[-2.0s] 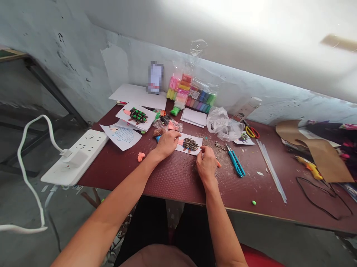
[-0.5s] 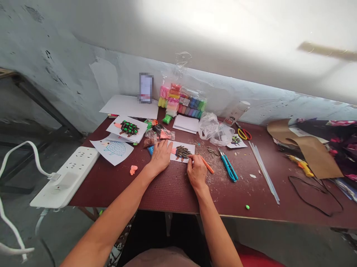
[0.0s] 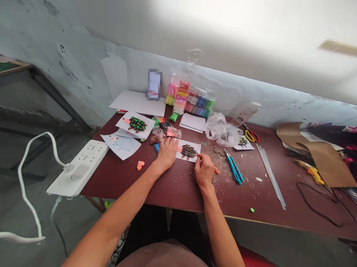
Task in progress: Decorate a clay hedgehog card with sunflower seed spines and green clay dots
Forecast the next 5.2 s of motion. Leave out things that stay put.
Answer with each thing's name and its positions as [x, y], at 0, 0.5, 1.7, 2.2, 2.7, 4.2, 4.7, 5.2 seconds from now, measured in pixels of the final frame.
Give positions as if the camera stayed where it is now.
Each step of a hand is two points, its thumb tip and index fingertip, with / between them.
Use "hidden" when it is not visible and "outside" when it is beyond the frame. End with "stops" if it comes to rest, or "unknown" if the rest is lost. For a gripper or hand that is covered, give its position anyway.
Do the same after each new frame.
green clay in a clear plastic packet: [156, 121] [156, 121] [156, 121] [159, 120] [166, 117] [173, 136] stops
left hand: [173, 148]/[179, 141] [176, 148]/[182, 145] [171, 144]/[170, 141] [170, 144]/[171, 142] [172, 141]/[172, 138] [181, 140]/[178, 139] [181, 141]/[178, 140] [183, 141]/[178, 143]
right hand: [199, 157]/[195, 156] [199, 156]/[195, 155] [190, 157]/[187, 157] [166, 122]/[164, 125] [171, 114]/[171, 119] [181, 142]/[180, 142] [179, 143]/[177, 142] [178, 144]/[177, 147]

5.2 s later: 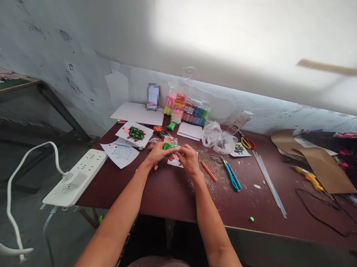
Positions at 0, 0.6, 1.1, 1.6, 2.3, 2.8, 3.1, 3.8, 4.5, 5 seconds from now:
left hand: [179, 149]/[174, 151] [179, 151]/[174, 149] [172, 141]/[170, 144] [173, 141]/[171, 144] [171, 140]/[170, 140] [173, 146]/[172, 149] [171, 148]/[171, 151] [167, 152]/[171, 152] [169, 154]/[173, 150] [169, 154]/[173, 150]
right hand: [175, 151]/[174, 155] [176, 150]/[174, 149] [170, 152]/[167, 152] [170, 152]/[168, 152] [180, 144]/[179, 148] [187, 147]/[189, 149] [189, 147]/[189, 151] [189, 149]/[187, 149] [186, 152]/[184, 151] [186, 151]/[184, 151]

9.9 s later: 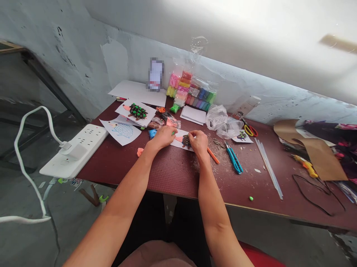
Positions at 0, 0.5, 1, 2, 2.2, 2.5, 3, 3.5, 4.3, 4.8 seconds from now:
left hand: [174, 134]/[177, 133] [173, 134]/[177, 133] [173, 135]/[177, 133] [173, 134]/[177, 133] [175, 133]/[178, 132] [177, 122]/[177, 128] [178, 128]/[179, 120] [183, 127]/[183, 123] [185, 125]/[186, 125] [186, 123]/[187, 131]
right hand: [190, 134]/[188, 135] [189, 134]/[187, 136] [190, 134]/[188, 136] [194, 135]/[188, 133] [197, 134]/[192, 132] [190, 129]/[189, 135] [181, 130]/[181, 133] [181, 130]/[180, 130] [179, 130]/[177, 131] [178, 130]/[175, 130]

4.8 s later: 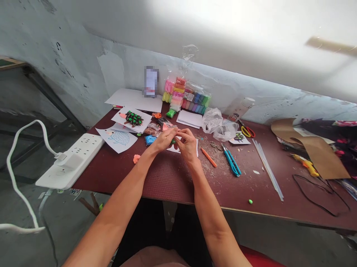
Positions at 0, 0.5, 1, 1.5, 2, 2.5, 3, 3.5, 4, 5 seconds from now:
right hand: [173, 135]/[170, 135] [170, 137]/[169, 139] [177, 132]/[180, 137] [188, 133]/[187, 133] [188, 135]/[186, 134] [189, 136]/[187, 134] [188, 138]/[187, 139] [189, 140]/[187, 140] [188, 142]/[187, 142] [187, 141]/[185, 143]

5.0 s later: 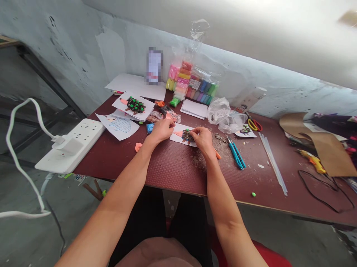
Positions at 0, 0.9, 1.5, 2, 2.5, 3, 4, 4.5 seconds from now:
left hand: [171, 129]/[175, 128] [171, 128]/[174, 128] [171, 128]/[174, 128] [171, 128]/[175, 128] [171, 128]/[175, 128] [174, 125]/[177, 127] [182, 114]/[184, 121] [186, 117]/[181, 121]
right hand: [191, 132]/[189, 134] [193, 132]/[189, 132] [192, 129]/[189, 130] [189, 129]/[186, 128] [189, 129]/[186, 130] [193, 126]/[190, 126] [178, 130]/[176, 133] [187, 128]/[180, 125]

